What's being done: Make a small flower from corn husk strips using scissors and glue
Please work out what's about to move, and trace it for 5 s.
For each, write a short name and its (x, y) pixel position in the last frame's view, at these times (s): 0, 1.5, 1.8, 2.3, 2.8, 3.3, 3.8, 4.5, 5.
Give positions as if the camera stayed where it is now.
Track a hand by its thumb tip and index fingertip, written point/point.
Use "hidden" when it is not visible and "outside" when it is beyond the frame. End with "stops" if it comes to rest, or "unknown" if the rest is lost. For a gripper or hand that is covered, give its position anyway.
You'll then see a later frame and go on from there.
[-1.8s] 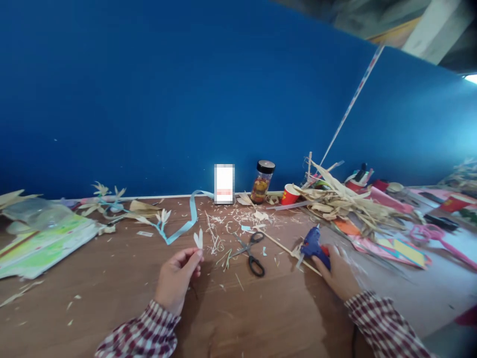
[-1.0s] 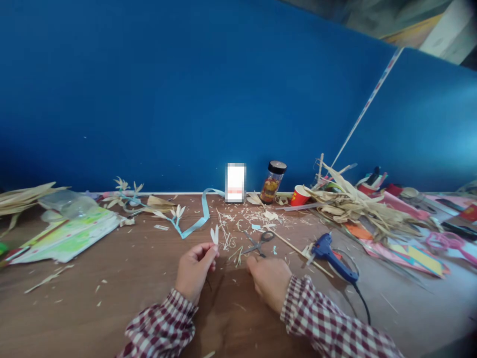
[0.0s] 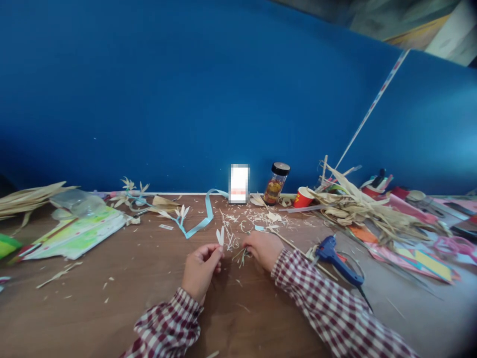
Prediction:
small corn husk flower: (221, 238) (223, 240) (225, 241) (229, 244) stops
left hand: (224, 247)/(223, 249) (229, 249)/(227, 251) (231, 250)/(228, 253) (232, 252)/(228, 258) (235, 255)/(231, 259) stops
right hand: (248, 249)/(245, 250) (234, 247)/(231, 247) (233, 247)/(232, 247) (236, 252)/(236, 251) (233, 253)/(232, 252) (234, 249)/(234, 250) stops

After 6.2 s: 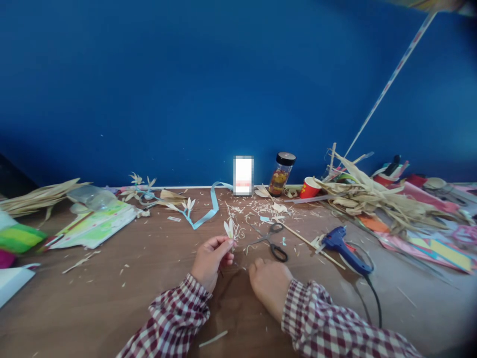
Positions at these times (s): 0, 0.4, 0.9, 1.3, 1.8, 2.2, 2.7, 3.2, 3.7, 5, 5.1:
thin corn husk strip: hidden hidden hidden (249, 238) (238, 231) stops
right hand: (256, 273)/(254, 274) (264, 265)/(259, 262) (257, 271)/(255, 270) (250, 242)/(248, 239) (241, 241)/(240, 239) (239, 243)/(240, 247) (239, 243)/(241, 247) (239, 244)/(241, 247) (240, 244)/(241, 249) stops

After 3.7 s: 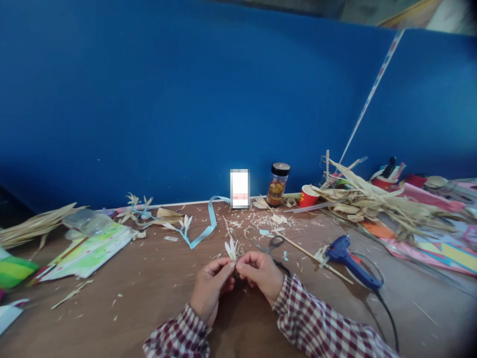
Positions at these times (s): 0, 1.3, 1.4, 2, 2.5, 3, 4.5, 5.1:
small corn husk flower: (231, 250) (230, 252) (230, 252) (230, 252) (242, 263) (243, 263) (235, 255) (243, 261)
left hand: (236, 263)/(235, 263) (235, 263)/(234, 267) (235, 264)/(234, 267) (235, 264)/(233, 267) (245, 273)/(242, 280) (245, 273)/(241, 279) (237, 266)/(237, 270) (244, 271)/(244, 276)
right hand: (237, 264)/(239, 269) (235, 267)/(239, 271) (235, 267)/(239, 272) (240, 262)/(238, 264) (243, 263)/(243, 271) (242, 263)/(244, 273) (247, 254)/(243, 247) (243, 263)/(242, 254)

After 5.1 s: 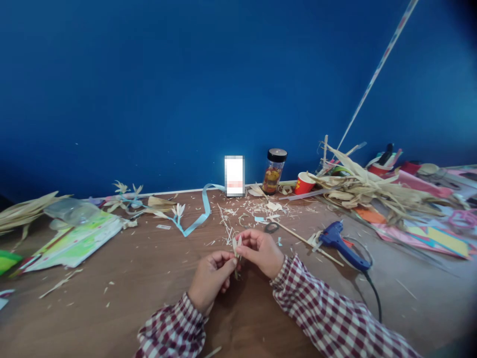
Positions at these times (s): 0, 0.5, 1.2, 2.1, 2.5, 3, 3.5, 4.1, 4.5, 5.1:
small corn husk flower: (236, 248) (236, 247) (236, 246) (236, 244) (234, 243) (232, 242) stops
left hand: (237, 257)/(237, 262) (237, 257)/(237, 264) (236, 257)/(237, 262) (238, 257)/(238, 260) (236, 255)/(236, 258) (235, 255)/(235, 256) (234, 255)/(233, 255) (233, 253)/(230, 251) stops
right hand: (236, 250)/(236, 241) (236, 249)/(235, 237) (234, 254)/(236, 240) (234, 250)/(235, 239) (234, 250)/(233, 234) (236, 250)/(236, 237) (234, 251)/(234, 238) (285, 244)/(279, 236) (290, 260)/(286, 255) (344, 249)/(344, 242)

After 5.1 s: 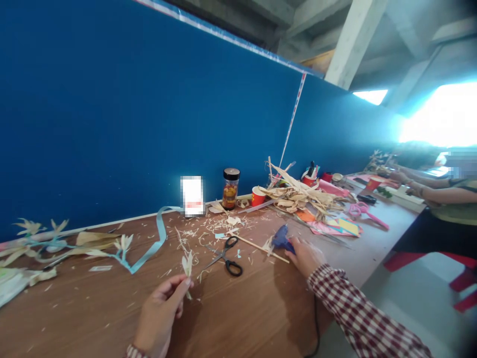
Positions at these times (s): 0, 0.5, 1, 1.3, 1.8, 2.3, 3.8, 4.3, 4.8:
blue hot glue gun: (283, 240) (300, 221) (302, 196) (273, 191) (261, 203) (234, 241) (220, 262) stops
small clump of husk scraps: (268, 246) (283, 231) (275, 212) (255, 214) (236, 234) (217, 255) (207, 282) stops
left hand: (191, 280)/(188, 277) (191, 279)/(188, 277) (191, 279)/(190, 277) (191, 279)/(190, 277) (190, 278)/(190, 277) (182, 275)/(184, 275) stops
right hand: (288, 249)/(287, 243) (306, 235)/(305, 226) (298, 206)/(291, 209) (279, 199)/(275, 198) (265, 206)/(266, 214) (235, 251)/(242, 259) (227, 270)/(221, 280) stops

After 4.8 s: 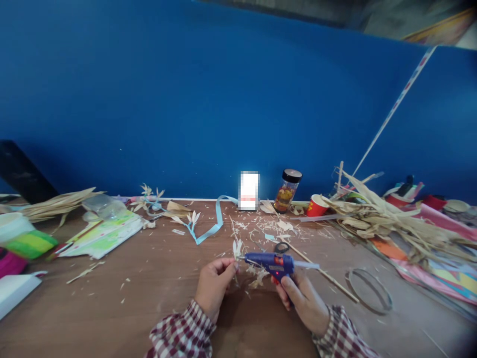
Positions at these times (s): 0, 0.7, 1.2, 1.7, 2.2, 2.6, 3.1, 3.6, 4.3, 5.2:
small corn husk flower: (237, 251) (237, 250) (237, 250) (237, 250) (237, 250) (243, 257) (254, 258) (287, 228) (290, 195) (265, 242)
blue hot glue gun: (274, 265) (274, 265) (274, 265) (280, 261) (299, 250) (302, 244) (303, 244) (321, 239) (398, 253) (377, 277)
small clump of husk scraps: (258, 278) (258, 279) (258, 278) (260, 273) (271, 262) (277, 258) (281, 254) hidden hidden hidden
left hand: (240, 261)/(239, 266) (240, 261)/(239, 266) (240, 261)/(239, 266) (238, 262)/(237, 266) (237, 261)/(237, 262) (246, 269)/(246, 270) (260, 272)/(259, 276) (295, 241)/(294, 238) (293, 206)/(290, 205) (273, 260)/(267, 256)
right hand: (281, 276)/(273, 281) (281, 277)/(273, 283) (281, 275)/(273, 281) (286, 275)/(276, 278) (303, 264)/(299, 272) (309, 258)/(303, 243) (315, 263)/(306, 244) (337, 259)/(326, 238) (409, 267)/(406, 249) (397, 304)/(386, 283)

